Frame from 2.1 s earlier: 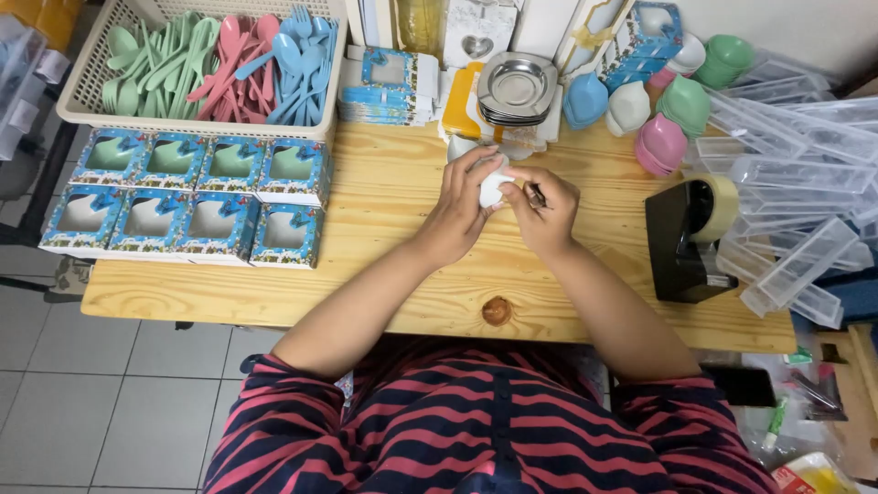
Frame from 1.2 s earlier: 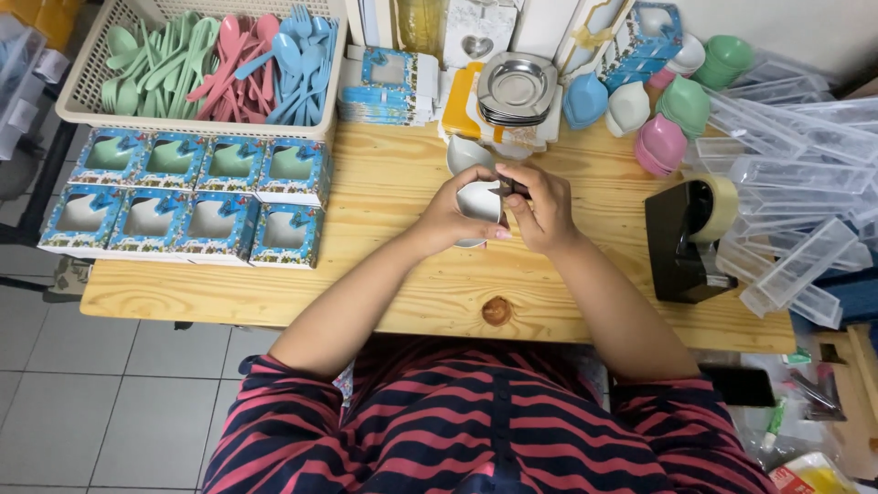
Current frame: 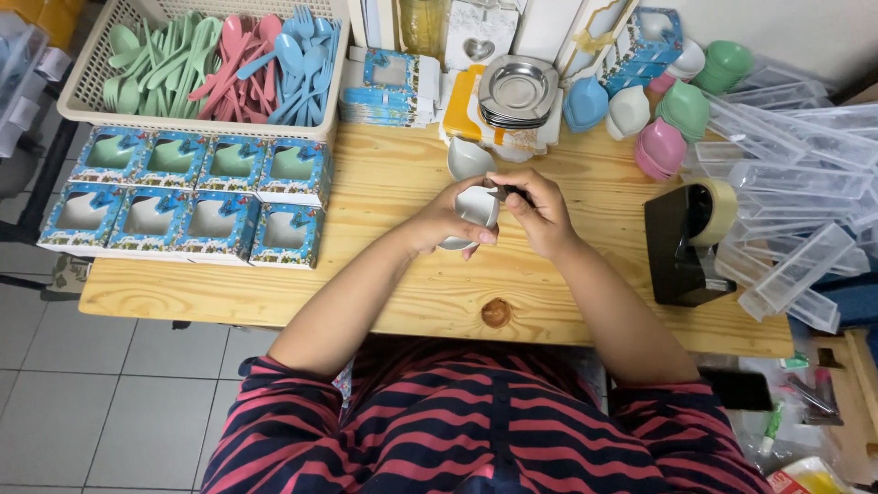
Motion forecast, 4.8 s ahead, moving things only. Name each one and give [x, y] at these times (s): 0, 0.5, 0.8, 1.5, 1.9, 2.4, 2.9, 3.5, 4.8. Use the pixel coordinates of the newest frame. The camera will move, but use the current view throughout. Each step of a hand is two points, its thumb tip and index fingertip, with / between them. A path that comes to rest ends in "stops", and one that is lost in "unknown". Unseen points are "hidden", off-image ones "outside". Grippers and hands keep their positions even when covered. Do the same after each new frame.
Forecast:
white leaf-shaped plastic dish: [472, 214] [471, 217] [470, 220] [469, 224] [468, 223] [469, 218] [474, 216] [474, 216] [491, 191]
small black thread snips: [506, 192] [504, 192] [506, 190] [506, 199] [505, 199] [513, 187] [531, 181] [525, 185] [508, 156]
left hand: [499, 240]/[509, 193] [486, 241]/[506, 203] [480, 239]/[506, 202] [471, 245]/[502, 220] [469, 241]/[499, 219] [477, 239]/[504, 206] [485, 236]/[507, 201] [489, 231]/[507, 200] [493, 190]/[497, 160]
right hand: [518, 191]/[499, 179] [507, 192]/[488, 185] [513, 191]/[494, 176] [510, 197]/[490, 190] [510, 198]/[489, 190] [508, 201]/[489, 174] [499, 189]/[501, 176] [501, 186]/[492, 185] [518, 168]/[511, 132]

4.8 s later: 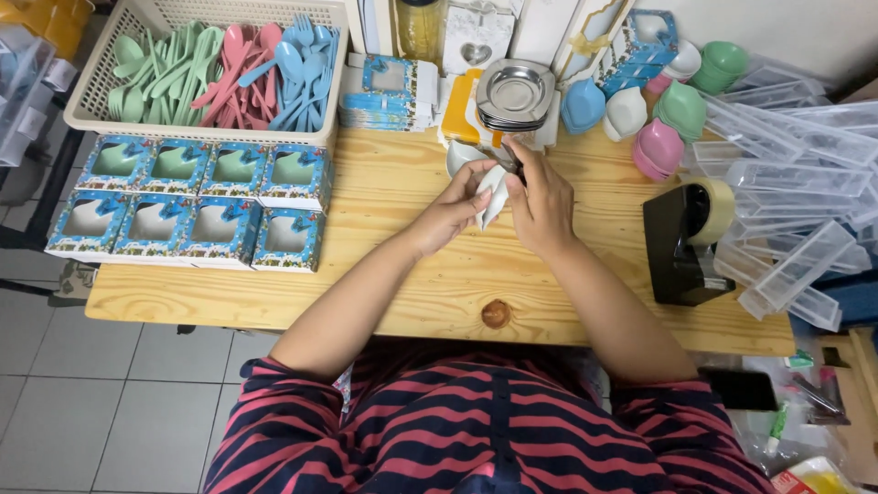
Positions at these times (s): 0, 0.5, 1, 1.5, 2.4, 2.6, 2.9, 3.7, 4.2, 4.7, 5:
small black thread snips: [505, 159] [505, 167] [507, 171] [504, 177] [520, 170] [534, 177] [542, 167] [514, 181] [521, 170] [514, 176] [513, 169]
left hand: [491, 193]/[495, 163] [500, 205]/[498, 157] [501, 211]/[496, 163] [500, 206]/[488, 168] [499, 203]/[488, 170] [498, 203]/[489, 171] [498, 202]/[486, 169] [503, 215]/[500, 166] [498, 211]/[497, 163] [486, 199]/[495, 154] [482, 197]/[497, 157]
right hand: [515, 171]/[508, 135] [514, 183]/[499, 146] [519, 186]/[500, 154] [520, 193]/[497, 158] [533, 180]/[508, 155] [515, 182]/[510, 168] [527, 166]/[514, 178] [521, 194]/[510, 150] [537, 181]/[510, 155] [516, 189]/[511, 140] [525, 183]/[508, 143]

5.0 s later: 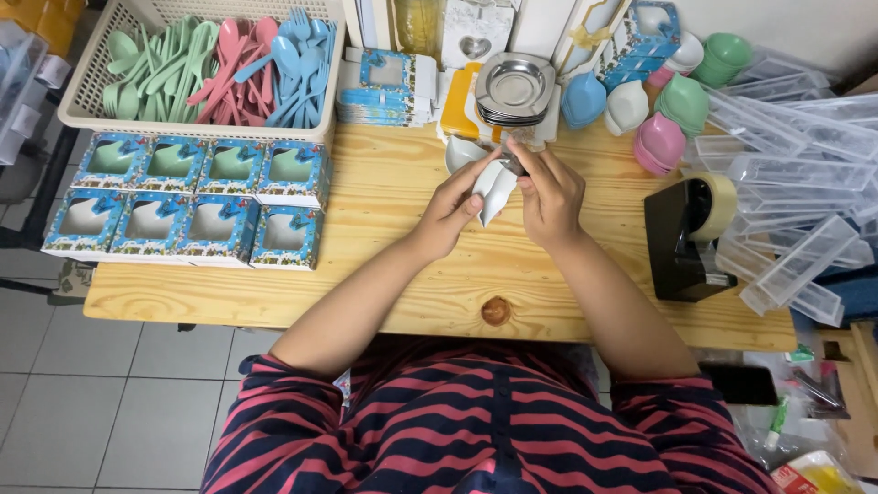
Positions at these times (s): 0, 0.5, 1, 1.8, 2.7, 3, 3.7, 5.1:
white leaf-shaped plastic dish: [494, 188] [492, 193] [494, 187] [489, 171] stops
small black thread snips: [512, 163] [512, 164] [512, 160] [537, 178] [543, 178] [543, 178] [546, 175] [548, 172]
right hand: [524, 177]/[507, 137] [516, 181]/[514, 135] [528, 170]/[506, 139] [515, 167]/[514, 174] [522, 166]/[517, 169] [523, 165]/[518, 171] [529, 162]/[521, 160] [537, 158]/[533, 171]

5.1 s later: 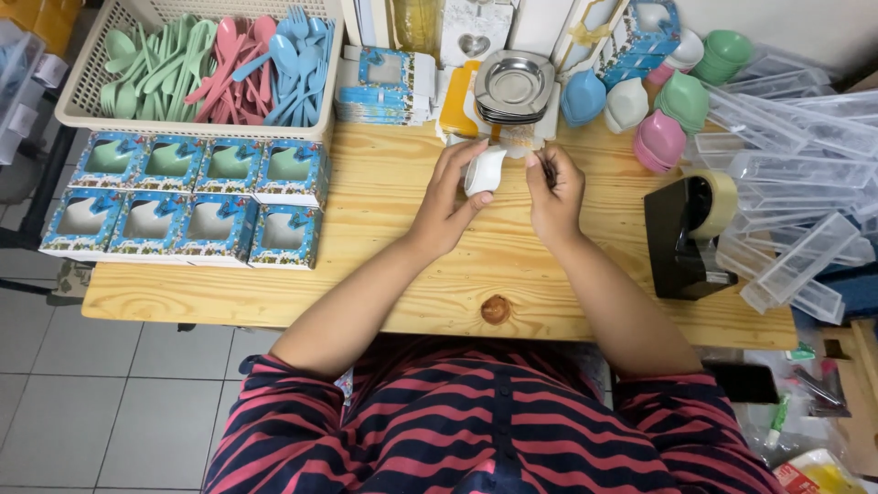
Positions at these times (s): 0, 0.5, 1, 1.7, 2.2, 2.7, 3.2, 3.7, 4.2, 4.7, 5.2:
white leaf-shaped plastic dish: [484, 170] [476, 187] [473, 202] [472, 204] [470, 207] [471, 208] [473, 211] [462, 187] [465, 181] [455, 172] [450, 174]
small black thread snips: [547, 170] [522, 162] [503, 175] [504, 172] [504, 182] [513, 167] [550, 165] [514, 176] [529, 183] [521, 177] [524, 155]
left hand: [492, 190]/[486, 142] [454, 159]/[478, 152] [468, 157]/[496, 180] [458, 161]/[496, 188] [460, 163]/[496, 200] [463, 162]/[499, 203] [470, 167]/[502, 206] [452, 154]/[490, 170] [462, 161]/[475, 177] [458, 139]/[491, 152] [467, 168]/[479, 171]
right hand: [536, 156]/[532, 169] [523, 170]/[518, 136] [508, 184]/[494, 152] [514, 177]/[493, 157] [510, 188]/[492, 162] [519, 173]/[502, 152] [530, 156]/[529, 174] [474, 190]/[476, 164] [499, 171]/[493, 183] [512, 161]/[476, 164] [520, 155]/[513, 119]

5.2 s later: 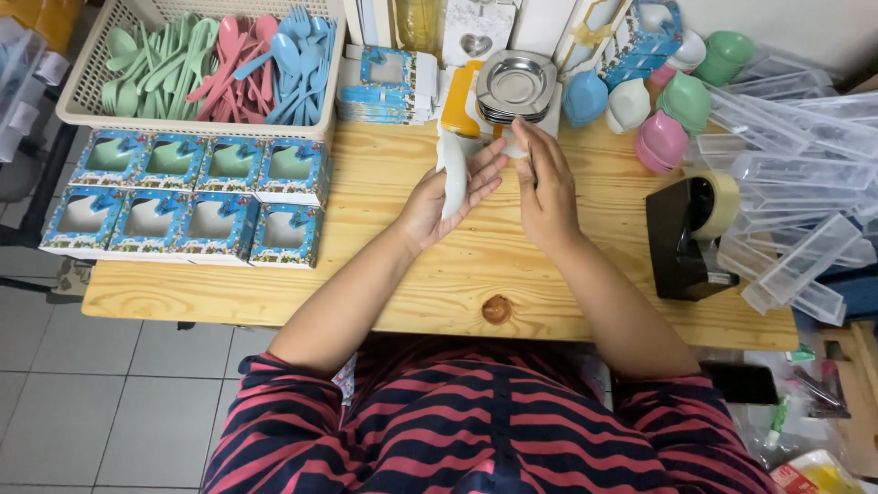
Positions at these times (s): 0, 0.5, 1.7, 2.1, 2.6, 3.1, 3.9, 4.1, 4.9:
white leaf-shaped plastic dish: [451, 174] [437, 168] [438, 175] [467, 181] stops
small black thread snips: [525, 156] [543, 153] [524, 163] [493, 212] [471, 169] [472, 193] [481, 180] [483, 180] [497, 193]
left hand: [469, 169]/[480, 172] [456, 171]/[459, 178] [444, 167]/[456, 187] [479, 180]/[485, 163] [465, 177]/[471, 158] stops
right hand: [522, 156]/[515, 120] [537, 157]/[560, 111] [528, 168]/[511, 122] [480, 234]/[489, 177] [489, 185]/[476, 154] [474, 199]/[471, 172] [486, 189]/[481, 169] [487, 188]/[482, 170] [485, 202]/[478, 185]

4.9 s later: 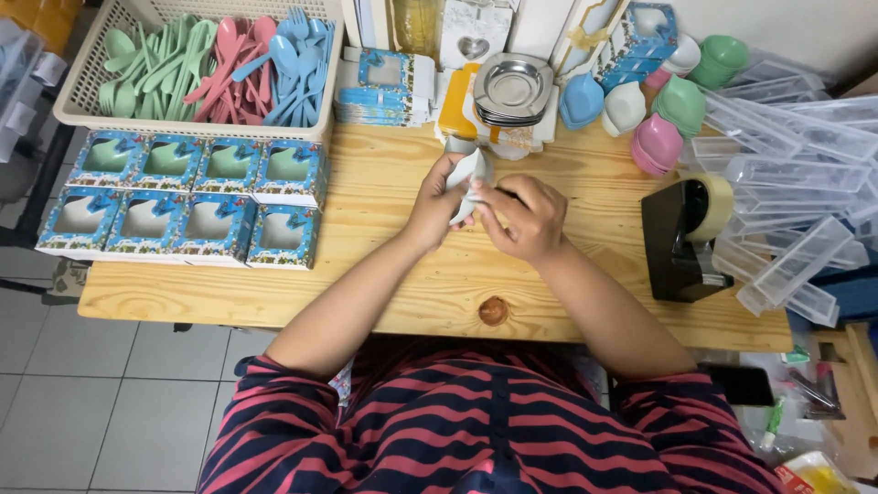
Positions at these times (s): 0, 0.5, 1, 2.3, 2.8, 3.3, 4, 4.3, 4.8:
small black thread snips: [497, 196] [495, 183] [488, 191] [492, 185] [495, 181] [491, 189] [511, 190] [505, 179] [494, 181]
right hand: [484, 205]/[478, 188] [502, 190]/[492, 173] [495, 195]/[485, 174] [495, 192]/[488, 169] [503, 190]/[494, 170] [500, 197]/[490, 177] [501, 195]/[504, 157] [506, 192]/[499, 159] [498, 191]/[493, 170]

